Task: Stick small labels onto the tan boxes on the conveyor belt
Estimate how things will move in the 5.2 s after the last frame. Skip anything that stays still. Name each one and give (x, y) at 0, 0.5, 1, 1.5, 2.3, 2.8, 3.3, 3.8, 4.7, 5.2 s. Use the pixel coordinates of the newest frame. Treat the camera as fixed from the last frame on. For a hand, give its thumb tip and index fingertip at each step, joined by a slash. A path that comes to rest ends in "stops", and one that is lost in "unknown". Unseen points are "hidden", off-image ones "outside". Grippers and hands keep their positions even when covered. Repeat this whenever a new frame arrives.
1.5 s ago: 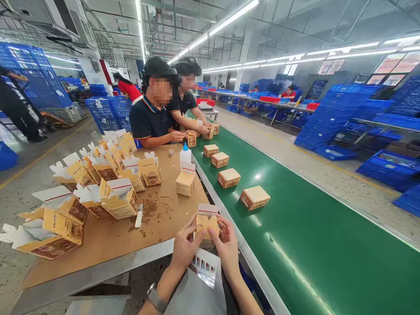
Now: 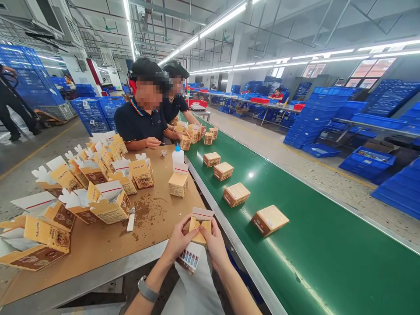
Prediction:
white sheet of holographic labels: (189, 260) (189, 260) (189, 260) (189, 260) hidden hidden outside outside outside outside
tan printed carton: (200, 227) (201, 228) (208, 236) (175, 208) (196, 210) (196, 210) hidden hidden hidden hidden
left hand: (201, 229)/(199, 215) (199, 226)/(198, 214) (202, 250)/(206, 222) (169, 231)/(171, 217) outside outside outside outside outside outside
right hand: (200, 226)/(203, 217) (200, 233)/(205, 213) (211, 252)/(209, 226) (178, 224)/(177, 205) unknown

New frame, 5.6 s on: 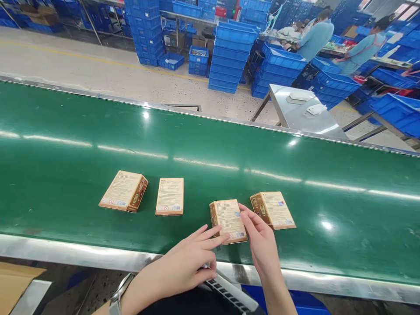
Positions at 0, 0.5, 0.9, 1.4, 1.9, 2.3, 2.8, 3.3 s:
white sheet of holographic labels: (231, 294) (240, 294) (237, 259) (216, 252) (227, 250) (243, 282) (250, 281) (230, 242)
small holographic label: (238, 214) (251, 213) (280, 230) stops
small holographic label: hidden hidden hidden hidden hidden (251, 198) (259, 199) (271, 195)
left hand: (213, 273)/(215, 284) (228, 271)/(227, 282) (228, 251)/(225, 257) (212, 246)/(208, 259) (215, 235)/(211, 249) (237, 256)/(235, 262) (251, 255)/(248, 264) (230, 232)/(230, 242)
right hand: (242, 211)/(235, 209) (249, 211)/(250, 213) (250, 245)/(246, 230) (231, 252)/(223, 251) (234, 247)/(229, 247) (255, 197)/(248, 194) (261, 194)/(268, 192) (239, 233)/(234, 232)

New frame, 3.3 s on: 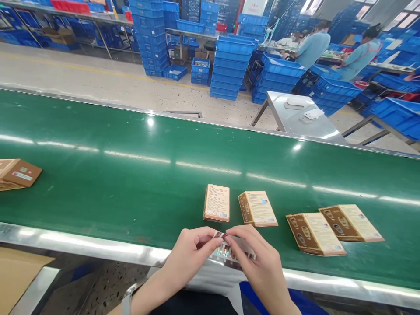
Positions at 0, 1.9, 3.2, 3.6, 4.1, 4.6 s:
white sheet of holographic labels: (226, 251) (146, 262) (182, 267) stops
tan printed carton: hidden hidden (147, 230) (155, 229) (171, 229) (186, 233)
left hand: (223, 239)/(223, 250) outside (137, 254)/(131, 230) (145, 252)/(149, 229) (169, 250)/(172, 234) (179, 250)/(184, 229)
right hand: (232, 240)/(227, 239) (108, 250)/(112, 231) (156, 248)/(164, 220) (163, 242)/(160, 220) (179, 244)/(171, 227) (197, 242)/(183, 231)

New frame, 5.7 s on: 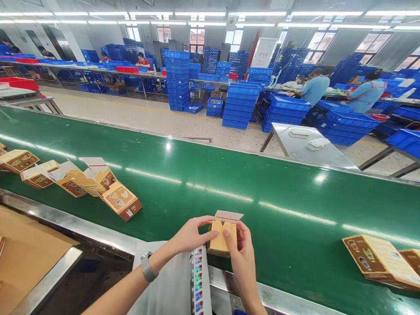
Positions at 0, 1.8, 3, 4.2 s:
white sheet of holographic labels: (199, 280) outside (141, 292) (141, 292)
tan printed carton: (223, 236) (99, 257) hidden hidden
tan printed carton: hidden outside (197, 239) (242, 228)
left hand: (220, 233)/(223, 223) outside (176, 259)/(178, 237) (219, 226)/(219, 210)
right hand: (229, 229)/(233, 221) (95, 274)/(113, 223) (202, 254)/(216, 222) (234, 238)/(245, 229)

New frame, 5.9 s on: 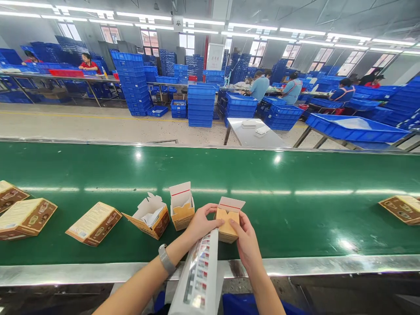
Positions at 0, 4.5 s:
white sheet of holographic labels: (199, 276) outside
tan printed carton: (228, 222) (194, 209)
right hand: (232, 218)/(232, 209) outside/(25, 311)

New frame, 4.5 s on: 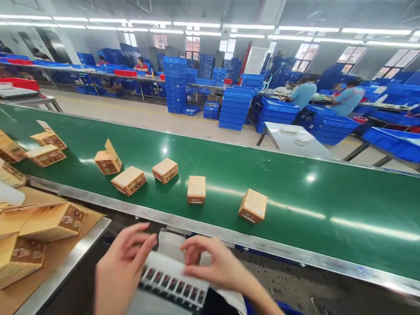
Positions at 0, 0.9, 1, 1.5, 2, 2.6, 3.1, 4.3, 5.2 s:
white sheet of holographic labels: (174, 282) (272, 214) (266, 211) (245, 213) (238, 216) (187, 183) (164, 186) (166, 192) (147, 174)
small holographic label: hidden (267, 198) (263, 197) (268, 189) (265, 191) (259, 198) stops
small holographic label: hidden hidden hidden hidden hidden hidden hidden (201, 176) (177, 162)
right hand: (181, 280)/(177, 253) (273, 198)/(270, 199) (269, 198)/(266, 200) (271, 188)/(269, 193) (266, 189)/(271, 195) (201, 183)/(205, 183) (169, 182)/(170, 191) (203, 176)/(207, 180) (152, 173)/(154, 170)

